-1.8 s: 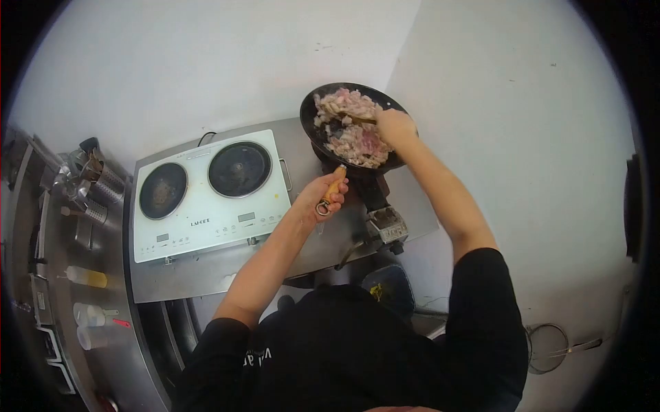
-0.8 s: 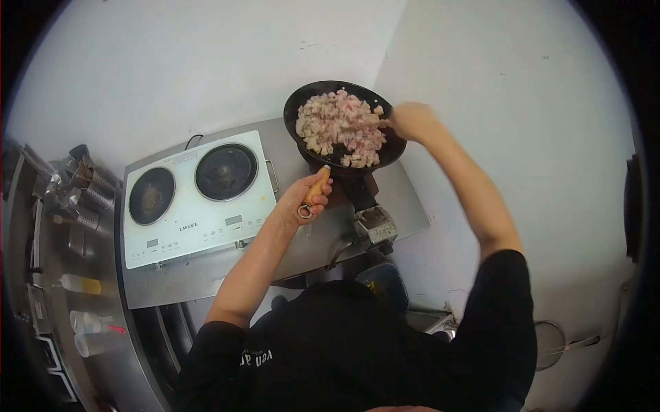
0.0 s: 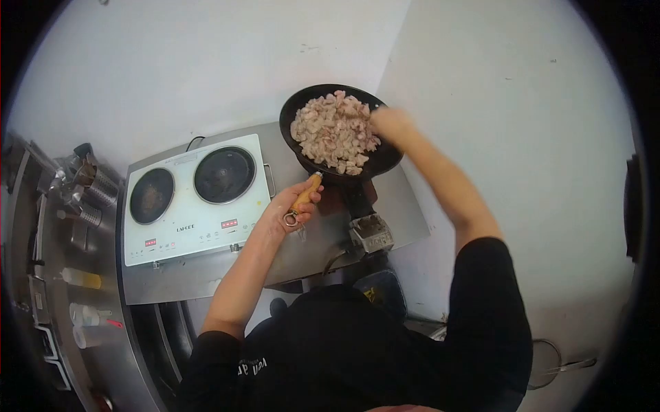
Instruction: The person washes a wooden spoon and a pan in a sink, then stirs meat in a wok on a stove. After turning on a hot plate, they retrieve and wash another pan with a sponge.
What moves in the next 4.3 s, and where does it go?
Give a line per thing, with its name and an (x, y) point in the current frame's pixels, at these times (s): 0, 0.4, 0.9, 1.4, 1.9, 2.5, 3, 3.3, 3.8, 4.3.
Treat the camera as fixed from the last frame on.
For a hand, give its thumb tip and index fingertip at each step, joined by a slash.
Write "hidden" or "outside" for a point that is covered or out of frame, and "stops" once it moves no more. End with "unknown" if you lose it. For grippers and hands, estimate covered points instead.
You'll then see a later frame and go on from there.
wooden spatula: (359, 116) (395, 107) (363, 93) (331, 148) (341, 114) (354, 136) (352, 151) stops
left hand: (310, 177)/(319, 187) (309, 177)/(320, 185) (308, 176)/(319, 184) (308, 176)/(319, 184) (307, 175)/(317, 185) (309, 176)/(317, 187) (261, 224)/(272, 218) (162, 291)/(158, 287) (127, 263)/(134, 267) (130, 256)/(139, 259)
right hand: (381, 120)/(384, 122) (420, 107)/(423, 108) (388, 91)/(392, 90) (364, 143)/(370, 140) (359, 116)/(362, 117) (380, 138)/(381, 137) (363, 136)/(361, 123) (226, 268)/(214, 270) (170, 248)/(162, 245) (158, 267)/(159, 259)

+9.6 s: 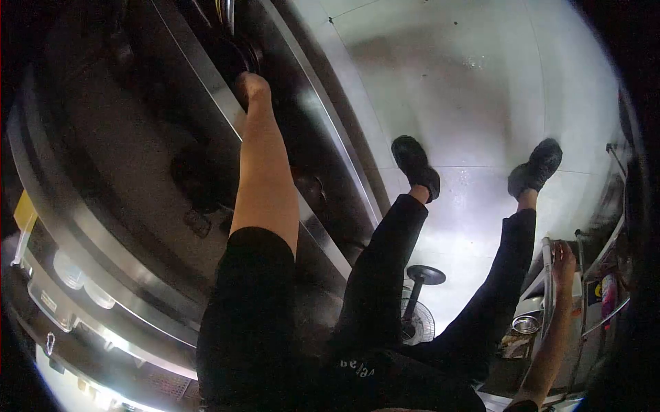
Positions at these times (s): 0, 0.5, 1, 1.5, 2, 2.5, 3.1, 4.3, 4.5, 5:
black frying pan with yellow handle: (237, 54) (237, 54) (237, 54) (237, 54) (229, 76) (236, 80) (231, 134) (543, 268) (548, 202) (554, 198)
left hand: (259, 81)/(255, 80) (261, 96)/(255, 95) (280, 38)/(289, 40) (321, 62)/(321, 60) (296, 80)/(284, 96) (303, 102)/(303, 112) (400, 171)/(399, 181) (437, 269)/(421, 265) (468, 268)/(456, 265) (412, 212)/(390, 194)
right hand: (559, 243)/(557, 240) (553, 244)/(551, 243) (548, 244)/(546, 245) (552, 243)/(551, 242) (555, 246)/(553, 246) (555, 259)/(555, 258) (570, 280)/(569, 279) (568, 287)/(564, 282) (539, 295)/(534, 283) (510, 253)/(511, 251)

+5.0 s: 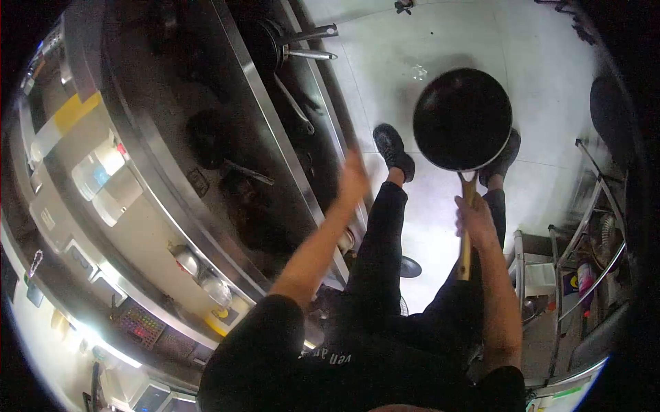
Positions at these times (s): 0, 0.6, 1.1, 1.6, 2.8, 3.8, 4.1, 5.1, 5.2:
black frying pan with yellow handle: (462, 121) (441, 131) (431, 143) (445, 140) (448, 147) (401, 115) (319, 99) (263, 46) (263, 46)
left hand: (373, 165)/(355, 149) (305, 94)/(305, 100) (311, 92)/(311, 99) (332, 116)/(331, 126) (302, 78)/(304, 83) (398, 173)/(407, 169) (375, 173)/(389, 168) (274, 29)/(281, 23) (283, 31)/(291, 27)
right hand: (456, 197)/(459, 200) (456, 210)/(462, 207) (452, 223)/(458, 219) (463, 224)/(469, 221) (465, 227)/(471, 223) (439, 196)/(442, 184) (375, 163)/(378, 150) (513, 140)/(503, 135) (551, 186)/(536, 178)

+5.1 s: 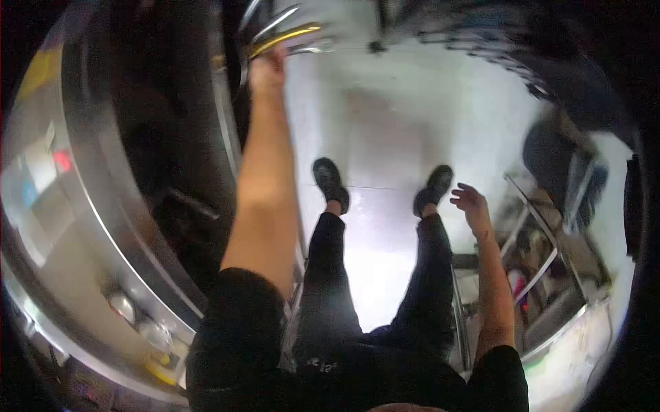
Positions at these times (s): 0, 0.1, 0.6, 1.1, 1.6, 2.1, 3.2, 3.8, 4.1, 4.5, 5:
stainless steel pan: hidden hidden (570, 355) (564, 337) (562, 327) (560, 332) (569, 328) (567, 329) (578, 330) (573, 350) (567, 355)
yellow sponge with dark scouring side: hidden hidden (562, 358) (553, 311) (566, 307) (571, 301) (563, 305) (577, 314) (570, 369) (571, 364) (570, 357)
left hand: (264, 45)/(273, 40) (276, 51)/(283, 49) (596, 295)/(583, 305) (578, 322)/(585, 321) (574, 316)/(580, 311) (571, 322)/(578, 315) (568, 329)/(583, 321) (577, 317)/(583, 310) (571, 337)/(572, 332) (573, 353)/(577, 346) (569, 359)/(577, 347)
right hand: (469, 189)/(457, 182) (494, 220)/(480, 214) (503, 362)/(499, 362) (559, 305)/(562, 301) (562, 311)/(563, 308) (564, 307)/(567, 305) (564, 304)/(570, 301) (580, 317)/(583, 308) (572, 370)/(576, 361) (573, 363)/(578, 366) (568, 361)/(569, 360)

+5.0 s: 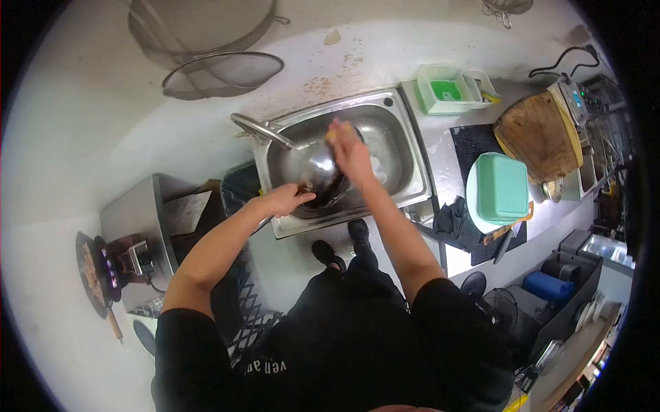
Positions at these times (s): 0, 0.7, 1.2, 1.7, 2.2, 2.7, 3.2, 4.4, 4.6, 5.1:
stainless steel pan: (328, 170) (326, 179) (338, 147) (327, 162) (323, 167) (328, 166) stops
yellow sponge with dark scouring side: (332, 136) (328, 178) (325, 202) (358, 187) (329, 201) (322, 145) hidden (297, 163) hidden hidden
left hand: (315, 195)/(298, 200) (294, 210)/(288, 202) (317, 187)/(312, 182) (306, 193)/(292, 183) (293, 201)/(278, 168) (300, 202)/(284, 169) (305, 202)/(286, 168) (284, 159)/(278, 150) (284, 145)/(281, 141) (285, 138)/(298, 139)
right hand: (336, 132)/(337, 120) (357, 144)/(346, 147) (338, 175)/(328, 169) (355, 173)/(353, 174) (333, 200)/(332, 196) (316, 147)/(311, 131) (314, 156)/(308, 142) (289, 144)/(286, 148) (293, 150)/(290, 148) (294, 140)/(292, 141)

